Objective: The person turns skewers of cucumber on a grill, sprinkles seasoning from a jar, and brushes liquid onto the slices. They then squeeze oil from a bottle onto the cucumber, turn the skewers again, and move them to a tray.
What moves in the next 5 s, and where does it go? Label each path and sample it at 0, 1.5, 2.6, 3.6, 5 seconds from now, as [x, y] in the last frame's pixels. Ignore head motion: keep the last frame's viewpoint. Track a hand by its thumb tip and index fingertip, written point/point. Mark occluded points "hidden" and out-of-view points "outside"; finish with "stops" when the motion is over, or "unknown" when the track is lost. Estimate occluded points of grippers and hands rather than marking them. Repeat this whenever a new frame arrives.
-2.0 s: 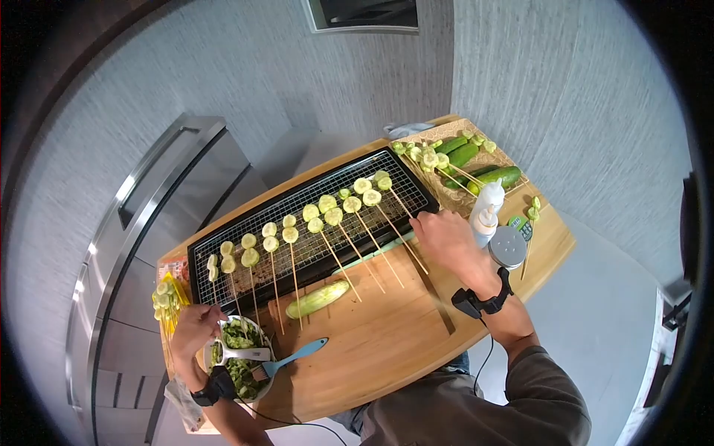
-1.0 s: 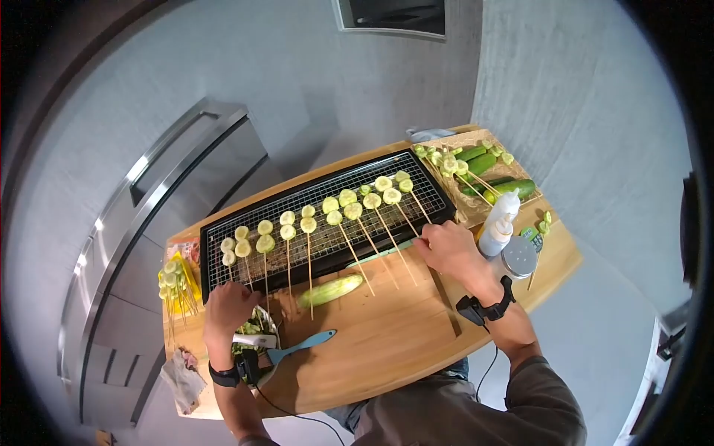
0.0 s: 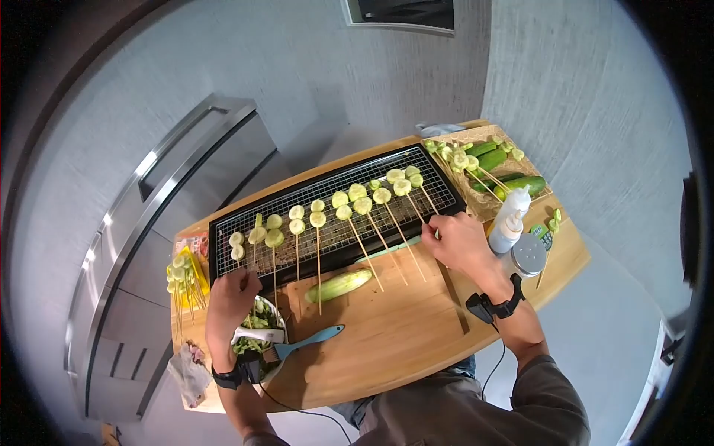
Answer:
left hand: [252, 276]/[249, 286] [273, 282]/[261, 291] [271, 272]/[271, 281] [304, 283]/[290, 291] [300, 279]/[290, 289]
right hand: [427, 228]/[435, 237] [412, 238]/[430, 238] [406, 234]/[416, 236] [384, 261]/[404, 258] [384, 253]/[402, 252]

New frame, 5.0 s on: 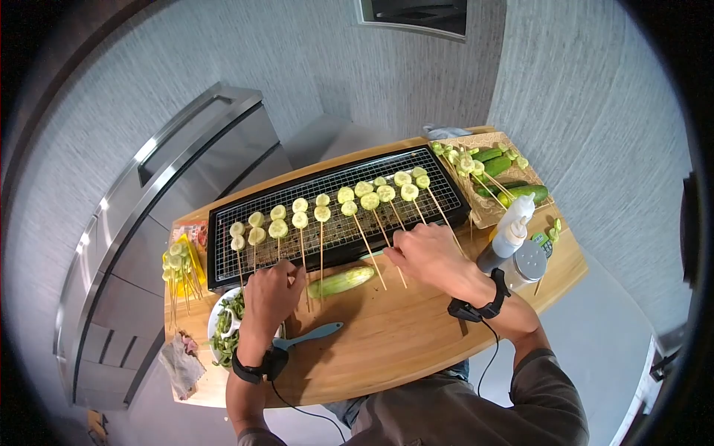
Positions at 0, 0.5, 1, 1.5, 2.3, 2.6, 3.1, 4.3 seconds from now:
cucumber skewer: [238, 243] [238, 243] [238, 243] [238, 243] [238, 243] [238, 243] [227, 230] [239, 240]
cucumber skewer: [322, 213] [321, 214] [316, 192] [323, 215] stops
cucumber skewer: [349, 209] [349, 208] [346, 184] [350, 207] stops
left hand: [303, 273]/[291, 283] [327, 289]/[308, 298] [313, 273]/[311, 278] [325, 280]/[313, 290] [245, 292]/[229, 301] [247, 291]/[239, 301] [227, 274]/[235, 291] [263, 275]/[253, 284]
right hand: [389, 251]/[407, 251] [379, 272]/[394, 270] [379, 255]/[388, 258] [374, 268]/[387, 270] [445, 238]/[458, 238] [442, 234]/[452, 239] [449, 227]/[455, 237] [426, 238]/[439, 231]

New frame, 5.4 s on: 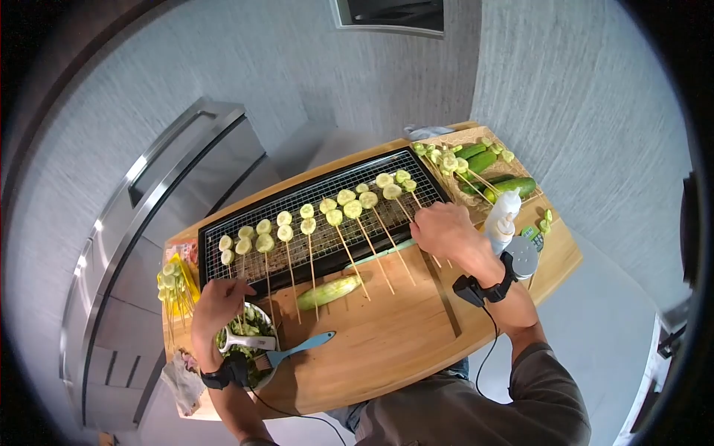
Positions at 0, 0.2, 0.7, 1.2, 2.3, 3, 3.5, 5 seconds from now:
left hand: [242, 284]/[247, 296] [248, 288]/[252, 300] [251, 287]/[247, 299] [276, 294]/[262, 301] [266, 283]/[263, 294] [298, 290]/[282, 298] [279, 280]/[273, 288] [321, 307]/[307, 315]
right hand: [414, 227]/[429, 233] [418, 237]/[428, 239] [397, 253]/[408, 249] [393, 252]/[410, 253] [394, 247]/[408, 251] [372, 271]/[390, 265] [377, 255]/[385, 252] [361, 288]/[382, 283]

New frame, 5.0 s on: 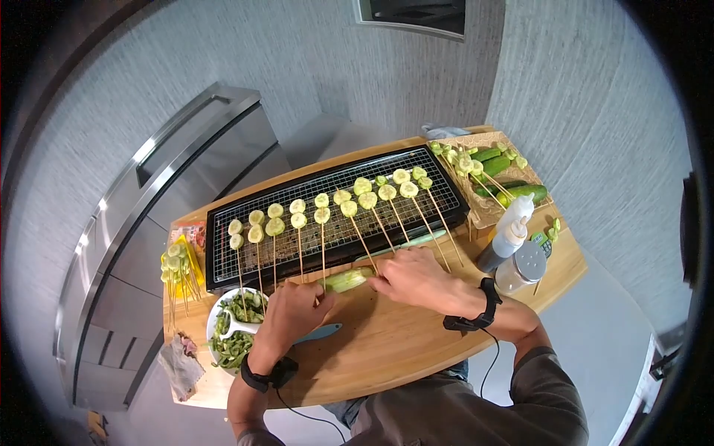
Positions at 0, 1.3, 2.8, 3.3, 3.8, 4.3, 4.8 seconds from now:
cucumber skewer: [348, 209] [350, 208] [353, 208] [353, 208] [353, 208] [351, 208] [350, 186]
left hand: [332, 298]/[316, 304] [331, 292]/[317, 299] [248, 288]/[239, 293] [280, 277]/[266, 280] [300, 284]/[284, 286] [335, 282]/[317, 289] [318, 276]/[321, 287]
right hand: [373, 281]/[394, 277] [381, 271]/[394, 275] [448, 237]/[457, 239] [430, 232]/[444, 226] [402, 253]/[416, 249] [376, 270]/[388, 268] [374, 255]/[381, 256]

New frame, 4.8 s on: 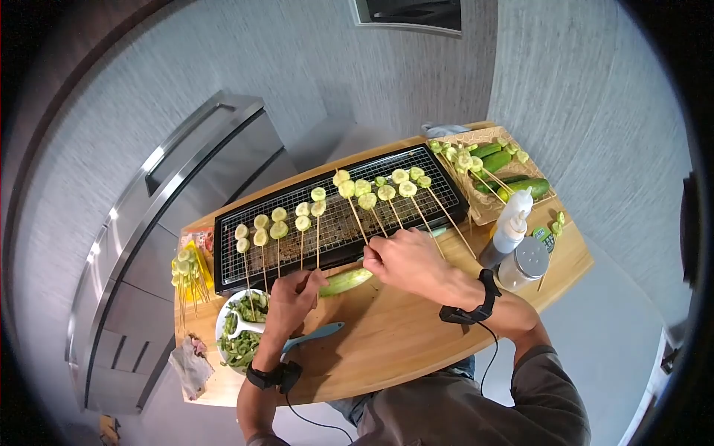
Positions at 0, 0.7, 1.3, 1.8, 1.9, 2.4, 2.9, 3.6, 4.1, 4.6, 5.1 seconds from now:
cucumber skewer: [347, 188] [353, 208] stops
cucumber skewer: [367, 201] [367, 201] [367, 201] [368, 201] [368, 200] [365, 186] [371, 198] stops
left hand: [319, 276]/[322, 287] [330, 282]/[331, 291] [310, 269]/[295, 277] [305, 274]/[292, 283] [305, 275]/[292, 282] [295, 266]/[294, 277] [302, 272]/[302, 284] [279, 274]/[263, 286] [275, 272]/[272, 286] [277, 276]/[276, 292] [287, 281]/[280, 301]
right hand: [371, 255]/[378, 255] [373, 268]/[385, 272] [387, 251]/[405, 255] [393, 259]/[410, 259] [395, 256]/[409, 257] [391, 245]/[399, 245] [392, 257]/[406, 261] [406, 234]/[427, 237] [413, 235]/[425, 236] [412, 233]/[423, 235] [414, 248]/[430, 253]

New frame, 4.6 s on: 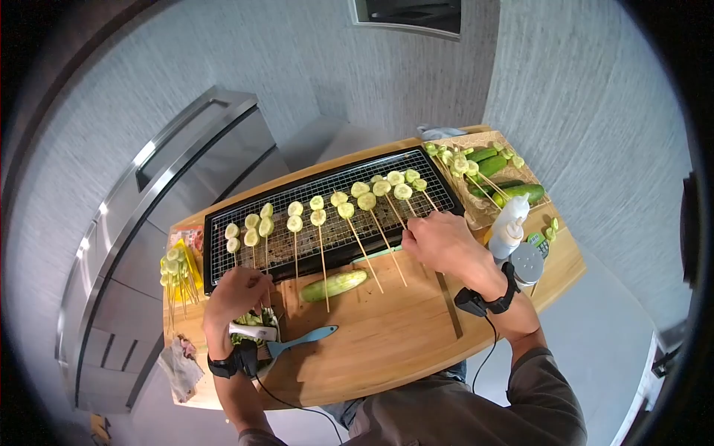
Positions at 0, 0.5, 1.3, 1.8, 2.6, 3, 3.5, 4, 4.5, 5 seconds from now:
left hand: [269, 278]/[268, 294] [279, 283]/[272, 303] [252, 280]/[250, 291] [250, 279]/[252, 291] [246, 275]/[235, 295] [254, 279]/[247, 294] [251, 281]/[243, 295] [234, 289]/[232, 294] [230, 283]/[233, 290] [233, 279]/[231, 293]
right hand: [408, 237]/[419, 239] [409, 251]/[425, 257] [431, 230]/[444, 232] [439, 230]/[441, 234] [439, 222]/[453, 220] [438, 228]/[450, 224] [438, 229]/[448, 225] [444, 216]/[453, 216] stops

